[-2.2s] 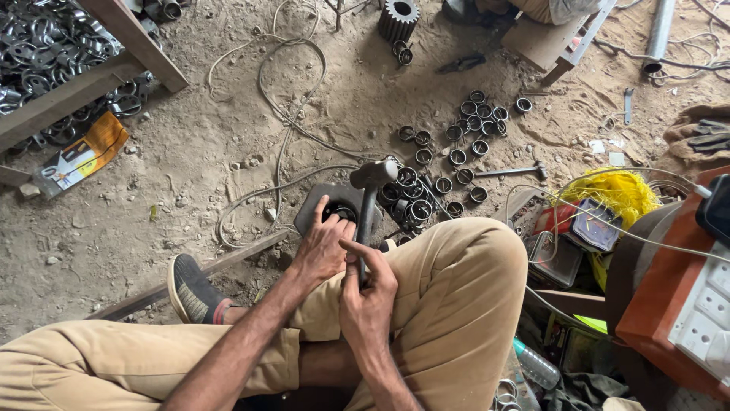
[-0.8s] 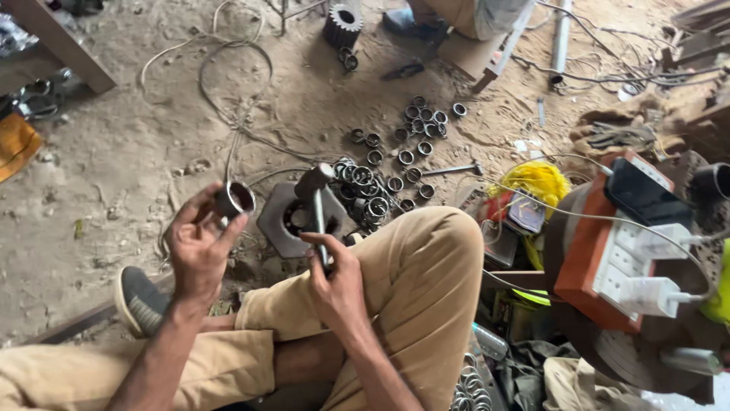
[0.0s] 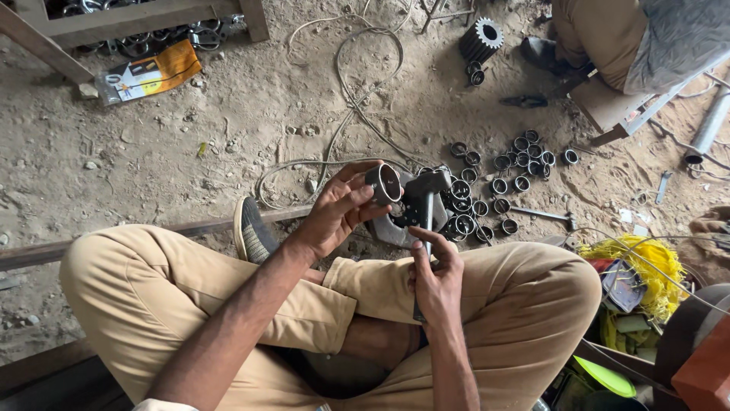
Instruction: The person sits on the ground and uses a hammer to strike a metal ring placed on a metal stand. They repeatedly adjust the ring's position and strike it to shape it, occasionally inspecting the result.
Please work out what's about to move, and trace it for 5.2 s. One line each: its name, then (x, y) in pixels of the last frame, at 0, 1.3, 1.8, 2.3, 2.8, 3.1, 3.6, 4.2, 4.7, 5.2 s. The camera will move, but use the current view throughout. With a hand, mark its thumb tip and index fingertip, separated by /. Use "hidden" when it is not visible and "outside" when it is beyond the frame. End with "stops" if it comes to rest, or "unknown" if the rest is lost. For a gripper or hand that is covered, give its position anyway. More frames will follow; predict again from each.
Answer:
ball-peen hammer: (427, 217) (430, 212) (423, 208) (423, 204) (421, 215) (421, 217) (413, 218) (407, 221) (421, 216) (418, 214)
wide steel ring: (383, 184) (366, 189) (376, 196) (370, 201) (367, 200) (366, 195) (374, 194) (369, 193) (375, 176) (376, 177)
left hand: (370, 191)/(380, 164) (370, 191)/(365, 171) (387, 208)/(382, 176) (389, 215)/(382, 179) (387, 212)/(380, 179) (385, 202)/(377, 174) (385, 208)/(376, 174) (382, 209)/(373, 173) (367, 196)/(373, 149) (352, 167)/(381, 145)
right hand: (414, 242)/(410, 230) (405, 249)/(409, 229) (404, 255)/(428, 217) (407, 254)/(435, 218) (410, 263)/(429, 226) (409, 263)/(428, 227) (404, 266)/(421, 228) (399, 265)/(416, 232) (405, 257)/(424, 226) (403, 259)/(421, 227)

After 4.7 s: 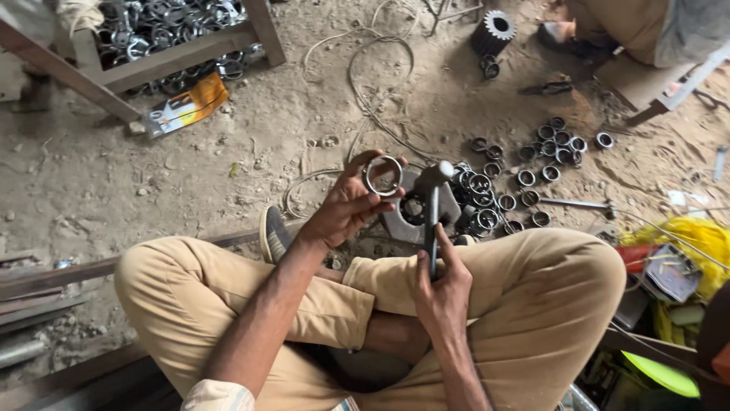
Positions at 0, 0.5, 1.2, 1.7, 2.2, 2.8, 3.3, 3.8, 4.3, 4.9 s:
ball-peen hammer: (432, 211) (429, 210) (428, 210) (428, 210) (426, 209) (425, 210) (425, 212) (413, 214) (420, 212) (415, 217)
wide steel ring: (383, 176) (383, 177) (394, 183) (382, 191) (382, 176) (381, 204) (378, 189) (387, 193) (387, 192) (366, 187)
left hand: (376, 196)/(380, 151) (359, 169)/(386, 146) (381, 197)/(396, 163) (365, 201)/(389, 168) (370, 188)/(384, 154) (354, 213)/(391, 176) (396, 204)/(381, 177) (404, 205)/(385, 172) (402, 203)/(384, 169) (377, 188)/(363, 181)
right hand: (419, 253)/(437, 221) (418, 255)/(434, 222) (417, 255)/(437, 222) (416, 256)/(434, 222) (415, 255)/(435, 224) (413, 256)/(434, 224) (412, 257)/(433, 221) (412, 262)/(424, 223) (415, 256)/(431, 220) (410, 261)/(419, 223)

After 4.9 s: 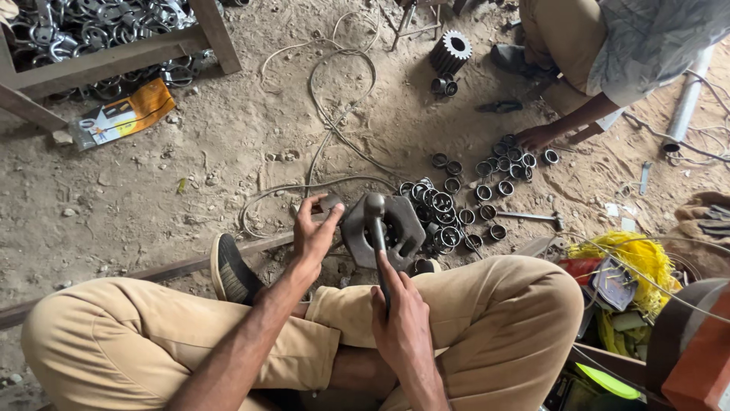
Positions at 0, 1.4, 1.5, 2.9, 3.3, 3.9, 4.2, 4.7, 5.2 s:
wide steel ring: (328, 207) (331, 207) (330, 206) (331, 207) (328, 200) (333, 195) (347, 203) (355, 208) (353, 205)
left hand: (340, 208)/(325, 200) (343, 210)/(329, 198) (343, 210)/(329, 197) (344, 210)/(327, 197) (340, 207)/(321, 188) (340, 200)/(333, 183) (362, 213)/(338, 186) (366, 224)/(345, 186) (366, 219)/(338, 179)
right hand: (376, 289)/(385, 250) (377, 288)/(384, 249) (377, 288)/(384, 249) (376, 288)/(384, 247) (377, 289)/(384, 250) (379, 284)/(377, 258) (380, 286)/(377, 260) (379, 284)/(375, 263) (381, 283)/(401, 244)

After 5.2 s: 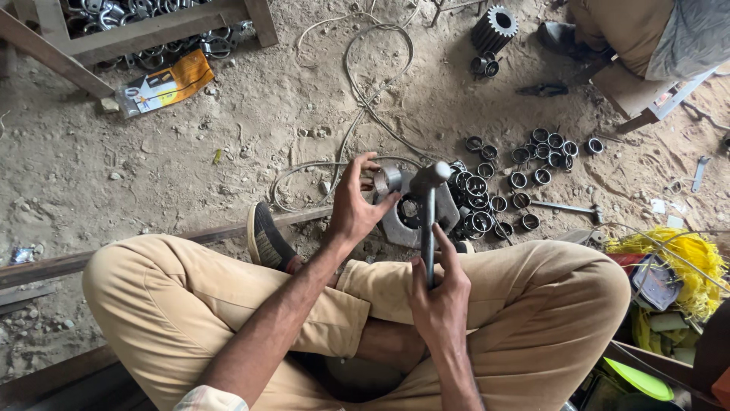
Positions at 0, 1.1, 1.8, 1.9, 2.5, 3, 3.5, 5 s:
ball-peen hammer: (429, 217) (422, 214) (425, 217) (425, 218) (423, 221) (420, 221) (422, 220) (414, 239)
wide steel ring: (387, 182) (387, 184) (381, 169) (378, 168) (366, 191) (370, 192) (367, 184) (471, 353)
left hand: (399, 196)/(373, 153) (401, 196)/(385, 164) (391, 186)/(372, 151) (387, 182)/(368, 152) (364, 191)/(356, 183) (367, 196)/(355, 178) (356, 185)/(370, 170) (456, 395)/(522, 364)
right hand: (414, 260)/(436, 222) (414, 264)/(436, 226) (411, 263)/(431, 229) (413, 261)/(430, 229) (411, 264)/(428, 231) (410, 261)/(426, 229) (412, 262)/(428, 229) (490, 250)/(442, 219)

